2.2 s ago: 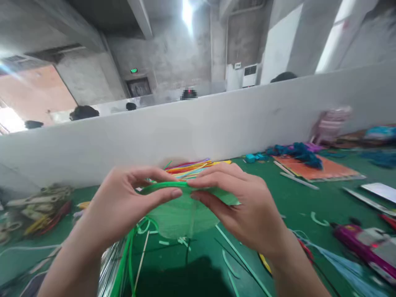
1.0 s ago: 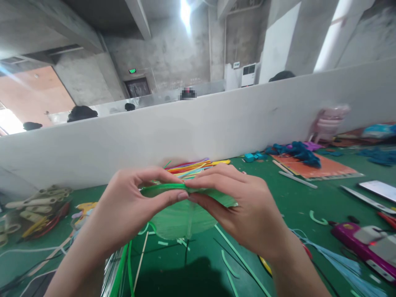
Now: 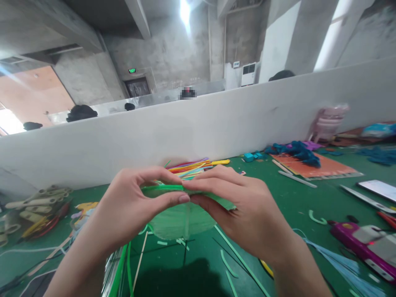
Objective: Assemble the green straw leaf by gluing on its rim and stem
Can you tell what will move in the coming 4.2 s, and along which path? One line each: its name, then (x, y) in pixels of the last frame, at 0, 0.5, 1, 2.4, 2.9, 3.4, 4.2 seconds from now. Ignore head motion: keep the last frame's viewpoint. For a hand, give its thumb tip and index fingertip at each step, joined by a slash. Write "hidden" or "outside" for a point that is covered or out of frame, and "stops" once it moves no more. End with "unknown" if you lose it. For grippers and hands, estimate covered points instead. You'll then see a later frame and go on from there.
light green leaf with dark green rim: (186, 214) (186, 214) (183, 205) (187, 192) (187, 193) (183, 207) (179, 210)
left hand: (192, 192)/(188, 188) (193, 194)/(183, 182) (175, 235)/(190, 236) (152, 218)/(152, 218) (154, 214)/(153, 222) (186, 177)/(185, 177) (173, 184)/(172, 176)
right hand: (195, 194)/(183, 185) (197, 191)/(182, 185) (198, 185)/(186, 179) (201, 172)/(195, 165) (200, 173)/(195, 161) (194, 181)/(186, 170) (192, 182)/(183, 177)

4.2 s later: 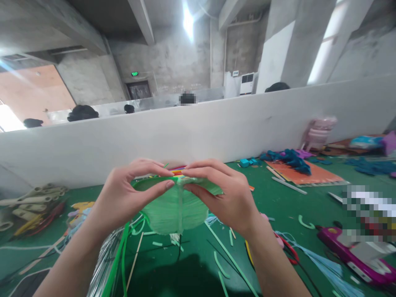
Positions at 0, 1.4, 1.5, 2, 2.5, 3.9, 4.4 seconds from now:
light green leaf with dark green rim: (177, 206) (197, 187) (195, 190) (191, 191) (189, 192) (172, 199) (182, 203)
left hand: (172, 183)/(172, 176) (167, 218)/(167, 222) (169, 223)/(168, 225) (169, 222)/(169, 226) (161, 216)/(166, 224) (152, 214)/(156, 219) (160, 218)/(163, 217)
right hand: (189, 182)/(182, 177) (205, 165)/(208, 156) (204, 166)/(207, 157) (201, 168)/(203, 159) (198, 169)/(200, 161) (187, 168)/(184, 172) (191, 169)/(190, 172)

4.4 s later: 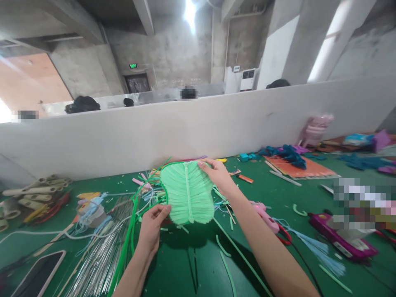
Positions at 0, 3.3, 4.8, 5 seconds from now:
light green leaf with dark green rim: (187, 192) (177, 186) (193, 212) (185, 220)
left hand: (166, 205)/(168, 205) (155, 192)/(156, 181) (143, 186)/(139, 184) (153, 182)/(149, 179)
right hand: (197, 161)/(195, 163) (215, 160)/(200, 170) (205, 220)/(216, 218) (196, 228)/(206, 225)

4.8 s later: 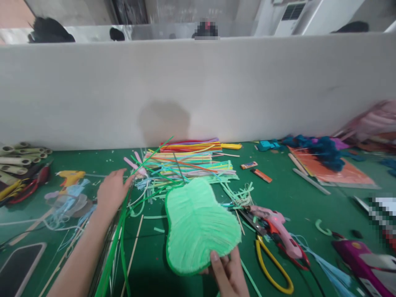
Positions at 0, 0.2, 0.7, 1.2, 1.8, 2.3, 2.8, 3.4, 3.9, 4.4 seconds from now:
light green leaf with dark green rim: (198, 227) (187, 233) (170, 209) (166, 209) stops
bunch of green pipe cleaners: (115, 244) (115, 244) (115, 244) (115, 244) (112, 255) (139, 259) (154, 255) (157, 247) (158, 256) (209, 216)
single green pipe cleaner: (139, 169) (143, 162) (125, 171) (162, 240) (163, 261) (154, 260) (162, 255) (155, 258) (150, 270) hidden
left hand: (134, 176)/(130, 171) (147, 169)/(143, 163) (123, 181)/(127, 184) (151, 249)/(154, 243) (125, 218)/(120, 220) (157, 232)/(153, 247) (165, 243)/(164, 254) (165, 233)/(160, 260) (171, 228)/(169, 251) (205, 243)/(205, 268)
right hand: (214, 247)/(224, 229) (202, 251)/(210, 232) (182, 223)/(183, 216) (199, 223)/(196, 212) (178, 213)/(182, 223) (159, 221)/(167, 220) (176, 210)/(179, 217) (178, 215)/(179, 213) (180, 212)/(184, 217) (209, 195)/(204, 211)

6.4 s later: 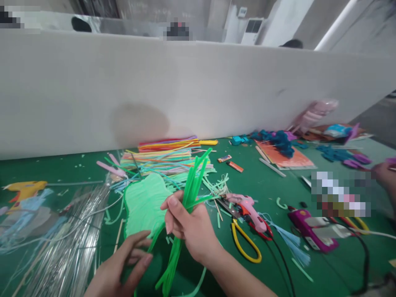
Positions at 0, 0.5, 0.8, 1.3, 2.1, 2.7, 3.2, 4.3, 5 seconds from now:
bunch of green pipe cleaners: (183, 219) (182, 224) (183, 229) (212, 207) (194, 205) (198, 209) (199, 209) (183, 217) (176, 229)
single green pipe cleaner: (173, 216) (156, 224) (161, 216) hidden hidden hidden hidden hidden hidden
single green pipe cleaner: hidden hidden hidden (118, 179) (127, 164) (174, 207) (176, 203) (176, 204) hidden
left hand: (154, 252)/(153, 237) (167, 215)/(171, 229) (170, 211)/(174, 222) (131, 186)/(129, 182) (98, 181)/(106, 172) (172, 223)/(172, 233) (175, 216)/(178, 227) (176, 230)/(180, 249) unknown
right hand: (168, 195)/(162, 209) (182, 186)/(178, 192) (183, 183)/(178, 189) (223, 170)/(214, 184) (184, 188)/(179, 183) (178, 193)/(179, 198) (193, 177)/(189, 183) (184, 187)/(169, 187) (187, 199)/(188, 201)

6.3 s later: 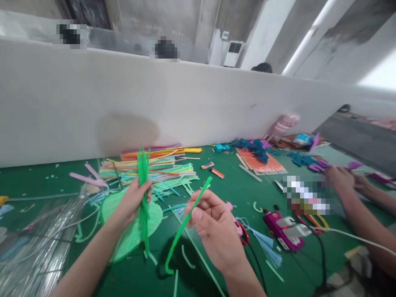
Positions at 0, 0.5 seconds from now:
bunch of green pipe cleaners: (144, 198) (157, 195)
single green pipe cleaner: (184, 224) (164, 228)
left hand: (154, 178)/(154, 180) (169, 226)/(169, 224)
right hand: (192, 210)/(193, 200) (178, 196)/(180, 190)

